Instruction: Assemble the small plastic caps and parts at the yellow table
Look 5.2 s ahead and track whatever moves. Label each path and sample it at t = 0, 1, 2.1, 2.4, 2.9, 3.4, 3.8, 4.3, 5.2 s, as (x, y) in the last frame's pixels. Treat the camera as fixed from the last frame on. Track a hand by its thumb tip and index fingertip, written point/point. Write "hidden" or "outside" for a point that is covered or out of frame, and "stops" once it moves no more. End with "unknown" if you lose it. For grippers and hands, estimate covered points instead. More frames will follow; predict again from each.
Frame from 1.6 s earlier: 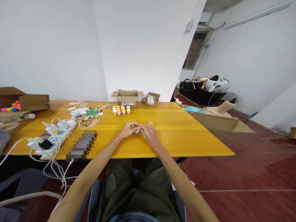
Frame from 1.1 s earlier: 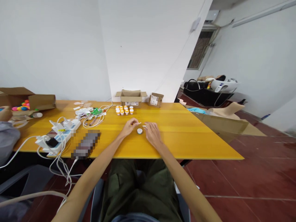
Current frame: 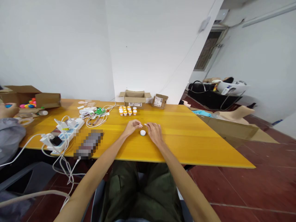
small white plastic insert: hidden hidden hidden hidden hidden hidden hidden (151, 130) (148, 124)
right hand: (146, 125)/(144, 127) (141, 125)/(139, 125) (143, 126)/(138, 124) (143, 125)/(140, 125) (143, 126)/(140, 125) (143, 126)/(139, 126) (143, 125)/(140, 126) (152, 126)/(149, 124) (147, 124)/(144, 123)

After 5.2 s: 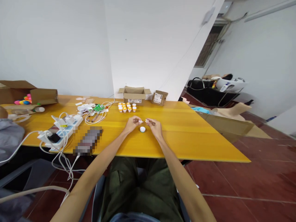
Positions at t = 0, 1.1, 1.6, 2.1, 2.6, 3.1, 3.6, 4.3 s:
right hand: (146, 120)/(144, 120) (143, 122)/(140, 121) (142, 122)/(140, 120) (143, 122)/(140, 121) (143, 122)/(140, 123) (142, 124)/(139, 124) (142, 123)/(140, 124) (143, 122)/(141, 122)

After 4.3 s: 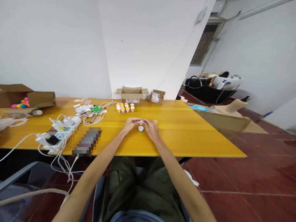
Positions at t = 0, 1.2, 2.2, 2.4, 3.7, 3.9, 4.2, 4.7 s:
left hand: (142, 123)/(142, 120) (142, 122)/(142, 120) (143, 123)/(142, 121) (144, 123)/(142, 120) (143, 123)/(142, 119) (143, 123)/(142, 120) (143, 123)/(141, 118) (143, 133)/(142, 125)

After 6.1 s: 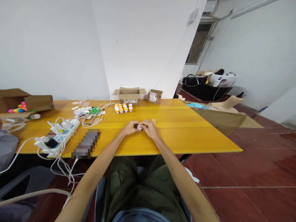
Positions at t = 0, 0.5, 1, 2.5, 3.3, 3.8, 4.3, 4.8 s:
small white bottle with teal band: (139, 128) (139, 128) (139, 128) (139, 127) (138, 124) (137, 124) (138, 123) (137, 120)
white plastic nozzle cap: (140, 126) (140, 126) (140, 126) (139, 125) (138, 123) (138, 124) (137, 123) (136, 118)
clear plastic cap: (154, 121) (154, 121) (154, 121) (154, 121) (144, 122) (141, 123) hidden hidden
left hand: (142, 131)/(139, 129) (142, 131)/(138, 129) (142, 131)/(138, 129) (142, 131)/(140, 127) (139, 127)/(140, 125) (138, 127)/(141, 124) (140, 127)/(139, 122) (139, 122)/(138, 118)
right hand: (139, 125)/(136, 126) (139, 125)/(137, 127) (139, 125)/(137, 127) (149, 121)/(150, 116) (143, 120)/(144, 120) (141, 123)/(140, 120) (140, 123)/(140, 121) (145, 123)/(144, 120)

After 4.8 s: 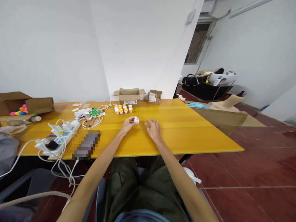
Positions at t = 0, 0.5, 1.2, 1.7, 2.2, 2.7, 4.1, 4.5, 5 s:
right hand: (145, 123)/(144, 121) (140, 121)/(138, 121) (142, 119)/(140, 127) (140, 120)/(138, 123) stops

